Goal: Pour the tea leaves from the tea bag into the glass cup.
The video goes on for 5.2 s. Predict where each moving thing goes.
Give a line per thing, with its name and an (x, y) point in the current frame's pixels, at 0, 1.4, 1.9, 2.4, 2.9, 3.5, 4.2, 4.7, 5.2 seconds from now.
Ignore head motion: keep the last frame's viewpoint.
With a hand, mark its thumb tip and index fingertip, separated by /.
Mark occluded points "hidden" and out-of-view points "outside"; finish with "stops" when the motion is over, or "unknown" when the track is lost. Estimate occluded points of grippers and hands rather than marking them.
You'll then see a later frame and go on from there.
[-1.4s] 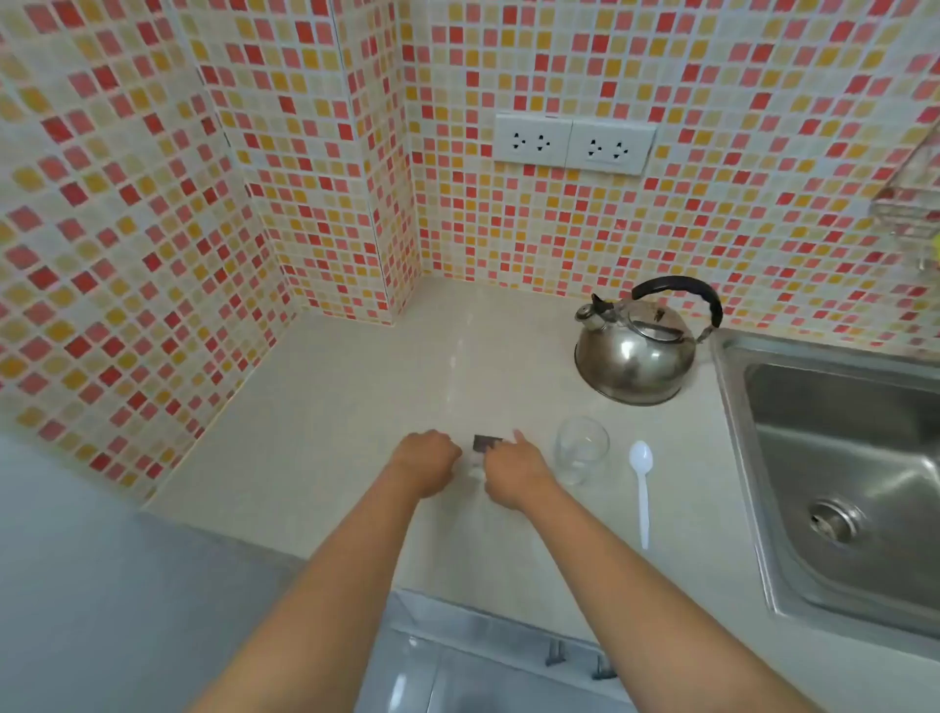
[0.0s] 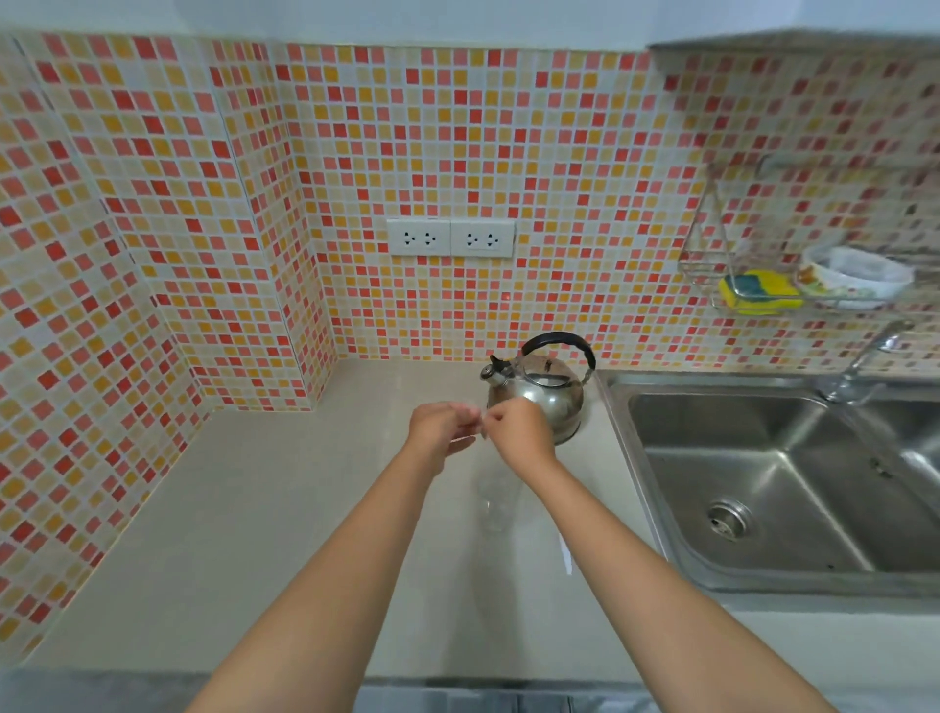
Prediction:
small clear plastic tea bag: (482, 428) (502, 449) (505, 452) (505, 453) (507, 452) (513, 434) (502, 432) (497, 431) (474, 450)
white plastic spoon: (566, 553) (566, 553) (566, 553) (566, 553) (566, 553) (566, 553) (566, 553) (566, 553) (564, 517)
left hand: (476, 418)/(479, 415) (512, 424)/(512, 437) (502, 437)/(496, 433) (503, 435)/(497, 439) (501, 436)/(500, 434) (522, 448)/(523, 411) (519, 445)/(516, 415) (514, 445)/(510, 419) (488, 463)/(484, 431)
right hand: (491, 419)/(489, 441) (522, 440)/(519, 449) (523, 446)/(517, 461) (523, 433)/(521, 448) (510, 449)/(518, 459) (513, 419)/(520, 436) (510, 424)/(514, 438) (513, 426)/(513, 432) (556, 536)/(577, 532)

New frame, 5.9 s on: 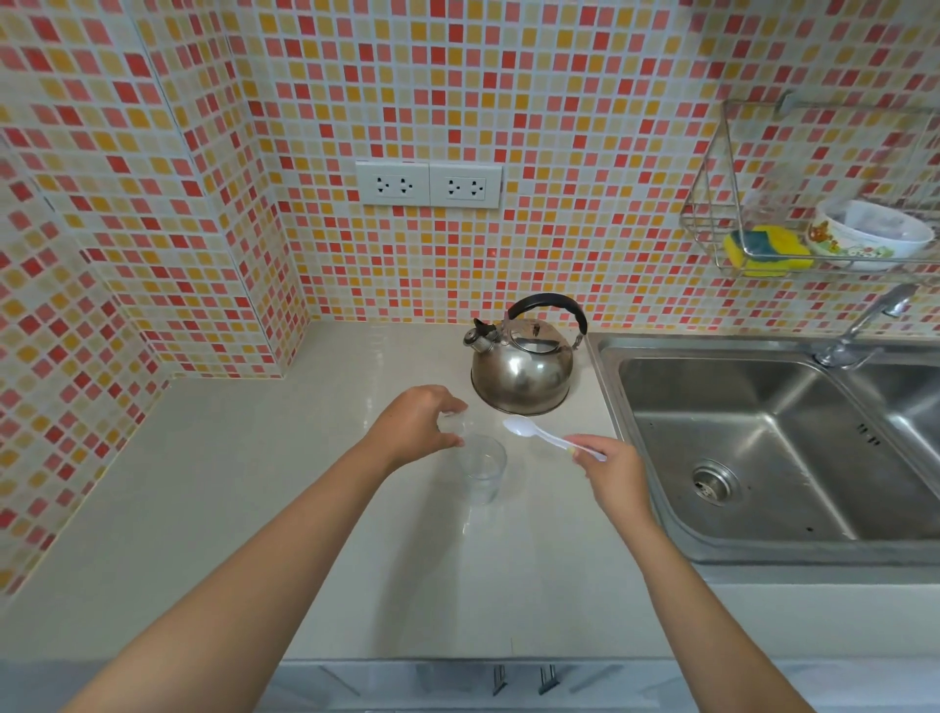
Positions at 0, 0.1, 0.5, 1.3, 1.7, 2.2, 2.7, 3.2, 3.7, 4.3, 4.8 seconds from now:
small clear plastic tea bag: (452, 423) (456, 422) (472, 437) (488, 452) (485, 450) (482, 447) (478, 444) (476, 448) hidden hidden hidden
white plastic spoon: (552, 438) (549, 436) (531, 452) (539, 466) (539, 466) (539, 467) (539, 462) (531, 457) (537, 466) stops
left hand: (465, 439)/(463, 402) (468, 438)/(468, 400) (479, 452)/(484, 417) (469, 440)/(475, 444) (474, 439)/(484, 443) (478, 439)/(486, 443) (470, 447)/(477, 437) (473, 454)/(491, 438) (479, 436)/(485, 438) (479, 443)/(486, 444) (461, 431)/(468, 424)
right hand: (578, 455)/(564, 443) (573, 453)/(561, 437) (551, 461)/(544, 447) (560, 473)/(553, 462) (558, 473)/(553, 461) (556, 472)/(552, 462) (552, 471)/(548, 460) (540, 463)/(538, 452) (548, 482)/(544, 474) (550, 485)/(552, 468) (558, 483)/(553, 480)

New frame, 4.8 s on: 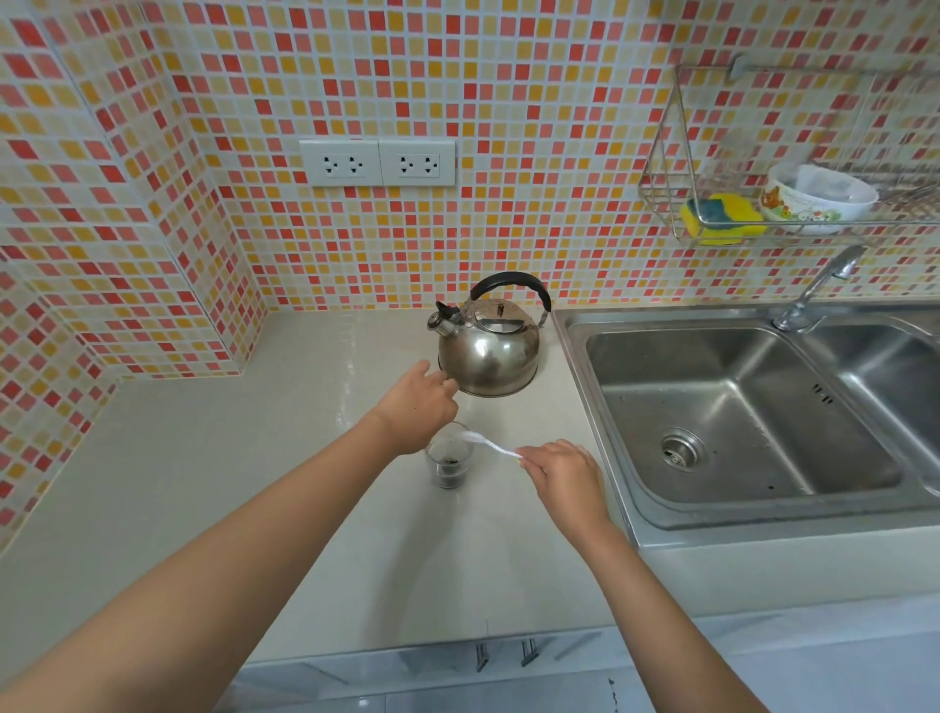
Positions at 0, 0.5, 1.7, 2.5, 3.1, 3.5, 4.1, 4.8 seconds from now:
white plastic spoon: (502, 450) (517, 485) stops
left hand: (426, 417)/(433, 410) (417, 413)/(422, 413) (449, 397)/(455, 393) (432, 401)/(434, 403) (443, 398)/(441, 398) (445, 399)/(443, 404) (439, 400)/(438, 405) (446, 412)/(446, 405)
right hand: (526, 463)/(521, 460) (523, 505)/(533, 507) (471, 434)/(469, 437) (441, 405)/(445, 408) (459, 395)/(455, 398) (457, 399)/(455, 402) (453, 405)/(448, 408) (460, 402)/(458, 403)

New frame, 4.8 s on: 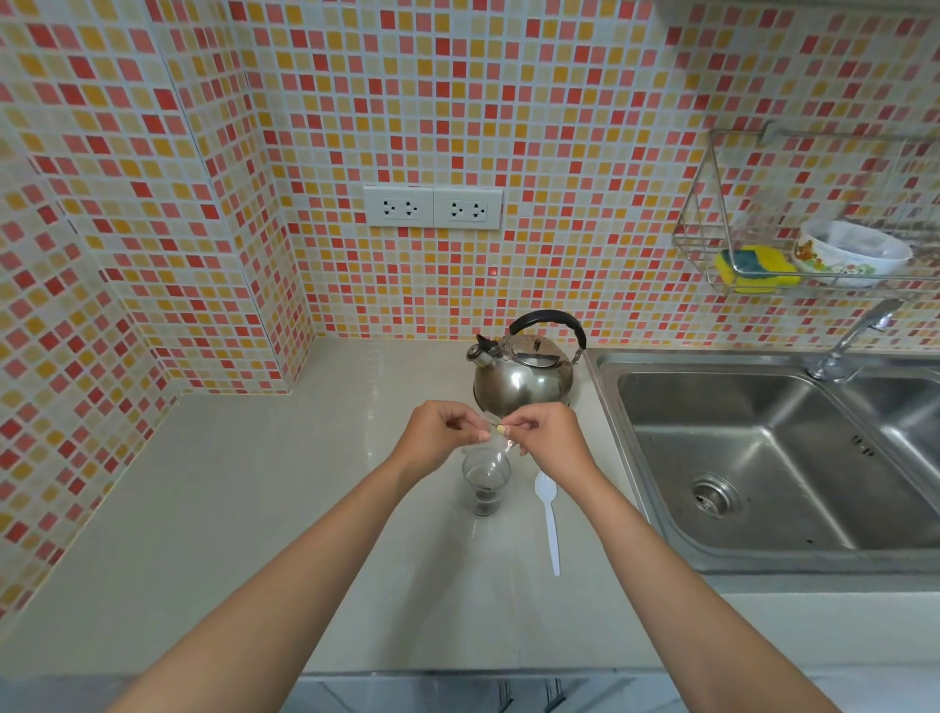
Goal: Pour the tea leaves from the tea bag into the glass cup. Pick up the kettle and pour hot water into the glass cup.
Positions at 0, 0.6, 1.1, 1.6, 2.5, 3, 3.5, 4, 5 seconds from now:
small clear plastic tea bag: (492, 444) (408, 474) (399, 502) (402, 509) stops
steel kettle with black handle: (523, 375) (523, 375) (523, 375) (523, 375) (523, 375) (525, 372) (524, 374) (545, 361) (608, 469)
left hand: (489, 437)/(489, 431) (384, 453)/(391, 469) (380, 506)/(386, 498) (381, 504)/(384, 497) (478, 350)/(469, 346) (479, 338)/(470, 332) (483, 338)/(482, 342) (495, 320)/(490, 314) (513, 430)/(508, 420)
right hand: (502, 429)/(499, 429) (434, 488)/(425, 482) (433, 511)/(427, 513) (425, 498)/(431, 501) (564, 369)/(579, 351) (544, 330)/(547, 308) (548, 327)/(538, 324) (559, 307)/(550, 286) (564, 389)/(543, 370)

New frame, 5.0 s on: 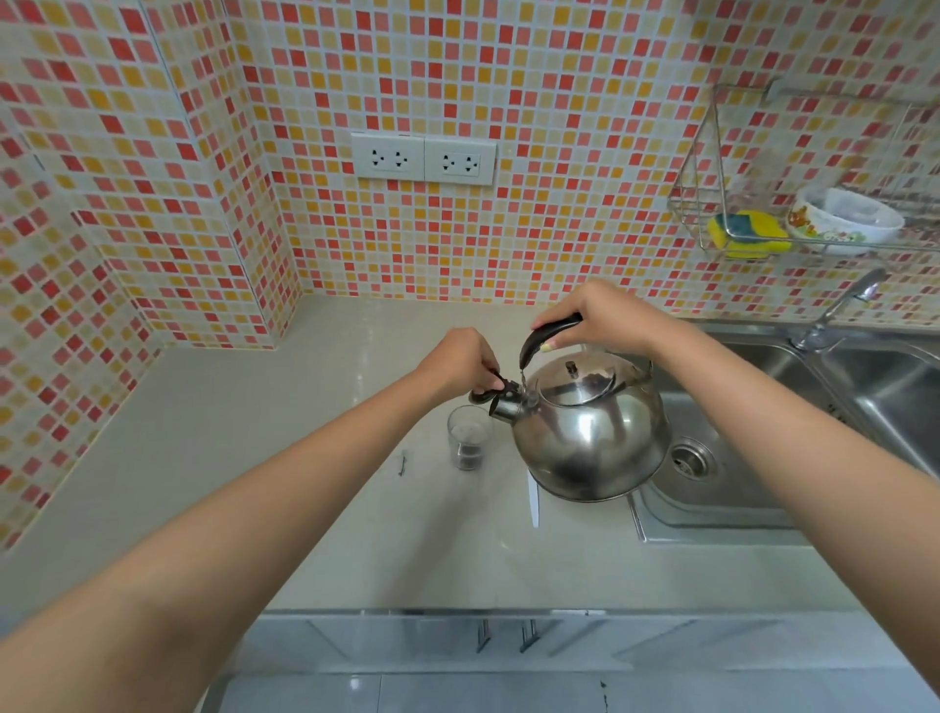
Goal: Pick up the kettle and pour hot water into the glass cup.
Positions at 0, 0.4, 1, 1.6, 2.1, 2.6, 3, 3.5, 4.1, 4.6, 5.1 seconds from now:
steel kettle with black handle: (589, 425) (584, 419) (579, 418) (581, 417) (577, 415) (575, 414) (576, 415) (580, 412) stops
left hand: (497, 386)/(493, 376) (487, 386)/(482, 375) (480, 393)/(476, 384) (479, 396)/(473, 389) (475, 396)/(468, 389) (470, 396)/(464, 392) (472, 398)/(465, 391) stops
right hand: (549, 345)/(530, 327) (528, 347)/(509, 332) (513, 351)/(497, 336) (507, 352)/(491, 337) (500, 349)/(484, 336) (492, 348)/(476, 335) stops

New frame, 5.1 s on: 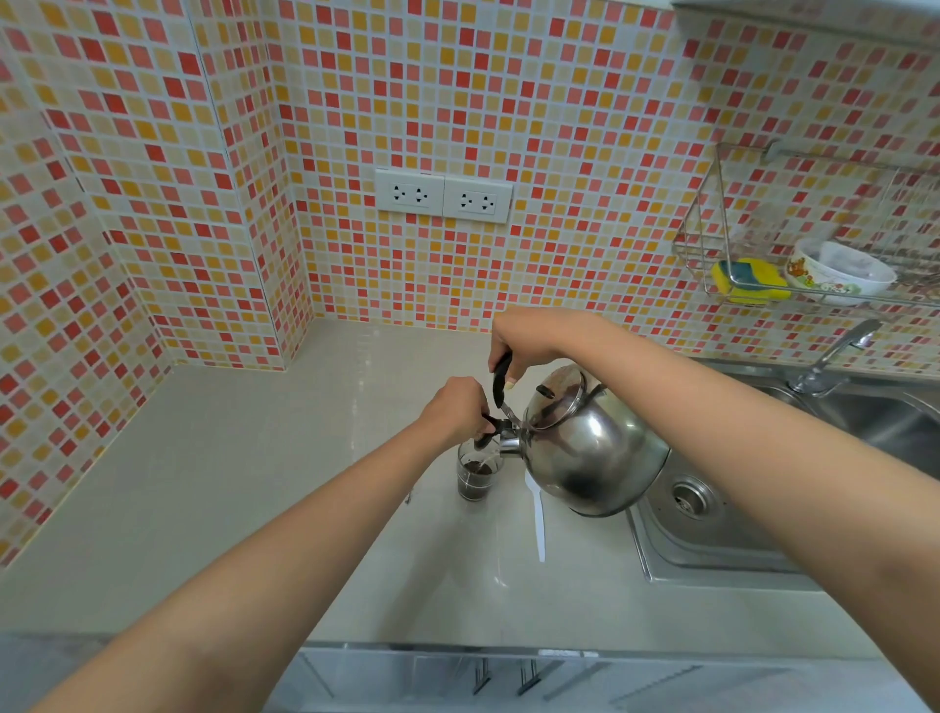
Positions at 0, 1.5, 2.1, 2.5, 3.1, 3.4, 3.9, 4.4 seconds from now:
steel kettle with black handle: (595, 441) (595, 437) (591, 434) (591, 434) (596, 433) (594, 420) (563, 377) (541, 382)
left hand: (491, 428)/(483, 421) (490, 426)/(481, 423) (489, 424)/(482, 419) (489, 423)/(481, 419) (496, 410)/(491, 410) (509, 372)/(506, 365) (495, 340)/(491, 334) (484, 342)/(480, 337)
right hand: (508, 380)/(493, 366) (506, 378)/(491, 365) (503, 375)/(488, 363) (502, 375)/(487, 363) (551, 367)/(528, 356) (579, 337)/(581, 337) (580, 315)/(562, 312) (561, 326)/(544, 320)

